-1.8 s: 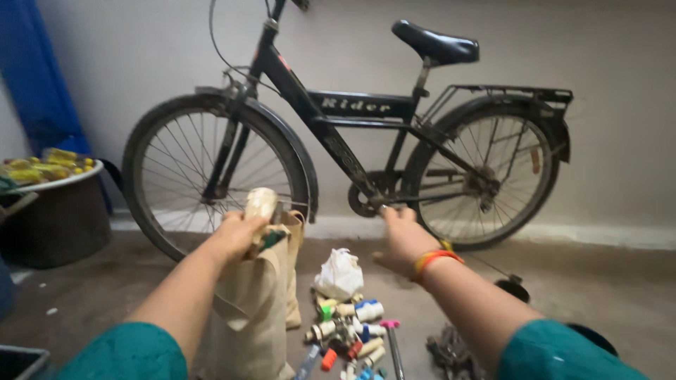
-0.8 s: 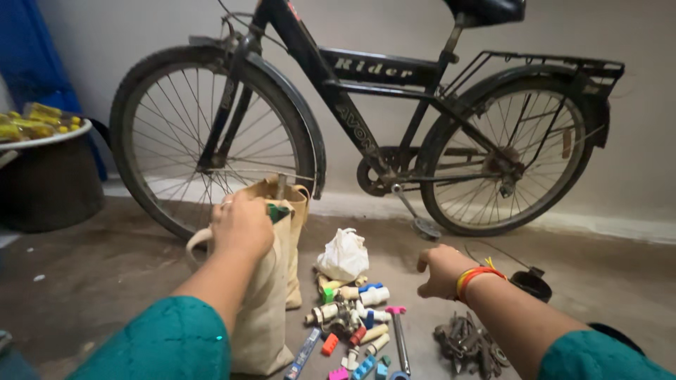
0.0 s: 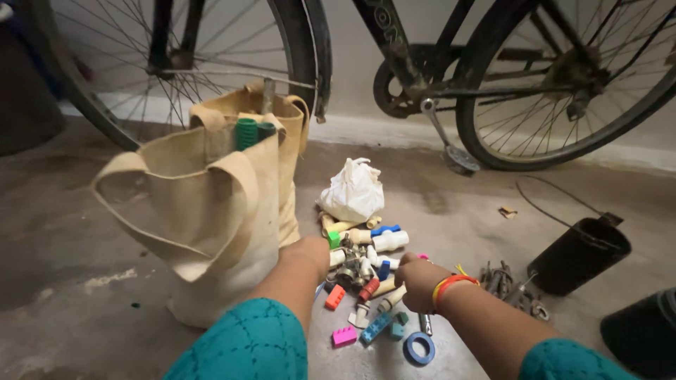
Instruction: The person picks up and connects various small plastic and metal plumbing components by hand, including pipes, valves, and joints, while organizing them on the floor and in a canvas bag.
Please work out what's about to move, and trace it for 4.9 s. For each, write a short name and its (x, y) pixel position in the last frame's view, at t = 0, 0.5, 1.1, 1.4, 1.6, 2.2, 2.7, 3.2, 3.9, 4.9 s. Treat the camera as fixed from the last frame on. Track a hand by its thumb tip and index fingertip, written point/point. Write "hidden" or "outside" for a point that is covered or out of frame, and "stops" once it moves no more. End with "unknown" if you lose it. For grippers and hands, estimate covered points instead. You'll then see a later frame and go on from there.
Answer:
white pipe connector with metal ring: (335, 259) (331, 260) (342, 238) (365, 221) (396, 229) (408, 250) (422, 238) (475, 200) hidden (415, 168)
left hand: (316, 265)/(318, 256) (317, 270)/(311, 264) (328, 253)/(326, 233) (362, 229)/(353, 222) (386, 249)/(379, 246) (338, 261)/(340, 252) (374, 236)/(370, 224) (460, 205)/(461, 186) (491, 225)/(456, 190) (430, 232)/(411, 221)
right hand: (416, 295)/(400, 287) (391, 296)/(378, 277) (396, 263)/(380, 252) (381, 213)/(376, 213) (394, 219)/(395, 206) (400, 263)/(404, 252) (419, 244)/(423, 246) (478, 164)/(469, 197) (530, 169)/(511, 34) (433, 218)/(432, 161)

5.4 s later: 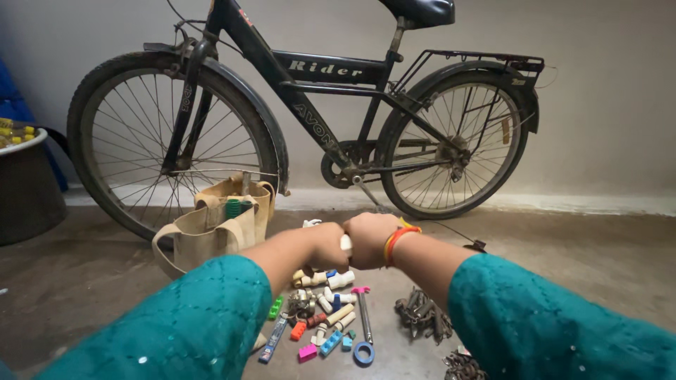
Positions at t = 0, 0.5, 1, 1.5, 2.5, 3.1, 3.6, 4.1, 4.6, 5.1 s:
white pipe connector with metal ring: (345, 244) (345, 239) (345, 235) (345, 230) (217, 214) hidden hidden hidden hidden hidden
left hand: (340, 263)/(337, 251) (332, 229)/(332, 217) (340, 260)/(327, 252) (328, 235)/(333, 225) (219, 217)/(206, 212) (218, 217)/(215, 212) (273, 227)/(270, 229) (300, 267)/(306, 263) (294, 268)/(295, 268) (288, 279)/(286, 276)
right hand: (348, 262)/(350, 249) (337, 246)/(339, 239) (335, 233)/(333, 217) (341, 250)/(339, 239) (378, 243)/(360, 222) (372, 260)/(355, 238) (374, 272)/(359, 248) (373, 293)/(360, 275) (339, 303)/(331, 290) (317, 305)/(317, 299)

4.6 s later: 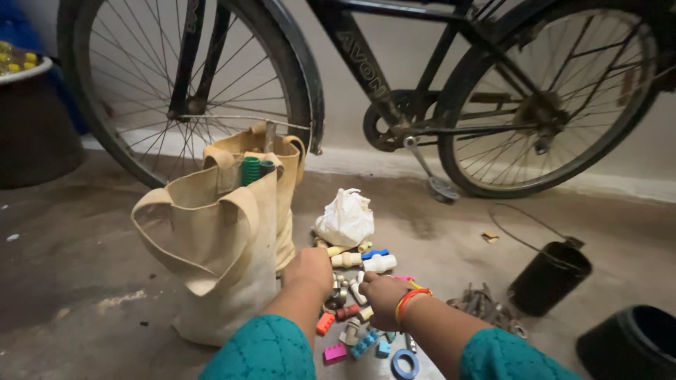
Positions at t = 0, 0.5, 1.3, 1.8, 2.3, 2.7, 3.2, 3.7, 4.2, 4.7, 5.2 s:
bunch of metal taps and fittings tied with string: (337, 291) (328, 290) (359, 194) (386, 171) (391, 168) (382, 163) (379, 181) (373, 181) (373, 193) (384, 204) (366, 173)
left hand: (320, 264)/(320, 263) (310, 280)/(308, 273) (363, 233)/(352, 204) (375, 107)/(383, 176) (382, 131)/(385, 154) (369, 125)/(376, 169) (371, 163)/(378, 134) (373, 154)/(375, 156) (370, 192)/(361, 163) (372, 188)/(361, 171) (364, 155)/(357, 146)
right hand: (378, 319)/(366, 297) (345, 311)/(345, 301) (383, 181)/(365, 162) (386, 156)/(399, 130) (432, 145)/(434, 139) (420, 169)/(418, 124) (396, 159)/(382, 160) (389, 161)/(396, 141) (375, 159)/(391, 136) (379, 190)/(381, 187) (378, 166)/(389, 159)

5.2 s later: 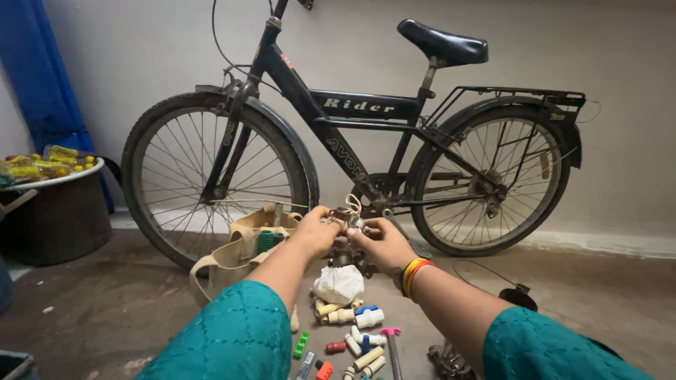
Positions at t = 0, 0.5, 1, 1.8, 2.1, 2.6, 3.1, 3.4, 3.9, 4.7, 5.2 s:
bunch of metal taps and fittings tied with string: (348, 236) (320, 248) (303, 262) (321, 246) (331, 239) (300, 220) (248, 242) hidden hidden hidden hidden
left hand: (345, 225)/(340, 220) (312, 230)/(312, 220) (297, 245)/(290, 241) (303, 229)/(309, 225) (341, 219)/(330, 224) (283, 190)/(287, 195) (248, 221)/(232, 219) (243, 242)/(239, 237) (247, 265)/(238, 262) (330, 285)/(338, 275) (337, 325)/(338, 315)
right hand: (352, 233)/(360, 227) (353, 251)/(355, 255) outside (340, 246)/(327, 259) (332, 236)/(336, 220) (348, 236)/(345, 218) (380, 276)/(377, 265) (356, 269)/(351, 267) (270, 248)/(278, 234) (380, 315)/(388, 327) (380, 347)/(369, 332)

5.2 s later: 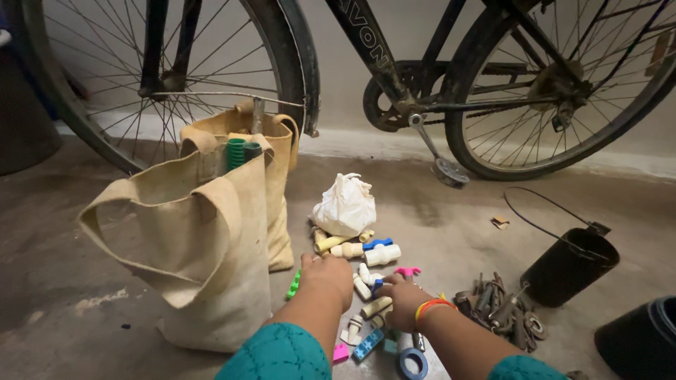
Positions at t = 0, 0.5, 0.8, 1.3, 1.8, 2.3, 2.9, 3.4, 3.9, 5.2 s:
white plastic tap with blue handle: (373, 279) (373, 279) (364, 277) (366, 238) (362, 202) (352, 129) (250, 130) (233, 93) (257, 115) hidden
left hand: (335, 293)/(337, 276) (326, 299)/(329, 288) (329, 296)/(331, 290) (369, 265)/(357, 240) (346, 104)/(340, 173) (376, 9)/(324, 118) (272, 59)/(296, 142) outside/(247, 91) (175, 91)/(195, 97) (206, 235)/(231, 207)
right hand: (393, 317)/(379, 296) (388, 303)/(375, 289) (382, 301)/(364, 290) (377, 219)/(365, 221) (362, 133)/(375, 137) (367, 103)/(368, 167) (314, 144)/(310, 74) (259, 159)/(300, 110) (275, 127)/(310, 116) (313, 205)/(295, 170)

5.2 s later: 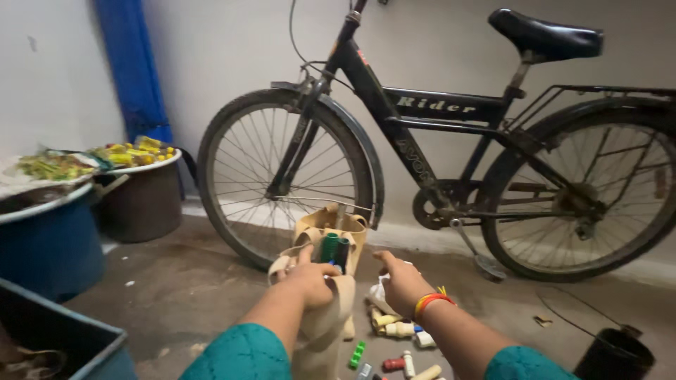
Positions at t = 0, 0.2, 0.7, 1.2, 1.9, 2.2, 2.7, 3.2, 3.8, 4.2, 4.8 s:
plain short cream pipe: (427, 374) (427, 374) (427, 374) (427, 374) (427, 374) (427, 374) hidden hidden hidden (474, 236) (446, 242)
short cream pipe with dark ring: outside outside outside outside (419, 367) (417, 358) (415, 344) (439, 309) (503, 240) (507, 195) (485, 203)
left hand: (332, 294)/(341, 278) (331, 287)/(335, 271) (393, 307)/(397, 301) (398, 361)/(398, 347) (394, 365)/(383, 355) (395, 363)/(380, 344) (401, 347)/(404, 328) (423, 324)/(425, 302) (477, 280)/(473, 269) (490, 244)/(460, 251) (450, 228)/(440, 244)
right hand: (387, 281)/(376, 257) (420, 308)/(404, 293) (465, 363)/(444, 353) outside/(436, 377) (417, 361)/(422, 350) (423, 367)/(413, 343) (412, 352)/(412, 344) (430, 315)/(430, 322) (490, 247)/(499, 273) (490, 218)/(490, 244) (470, 217)/(470, 242)

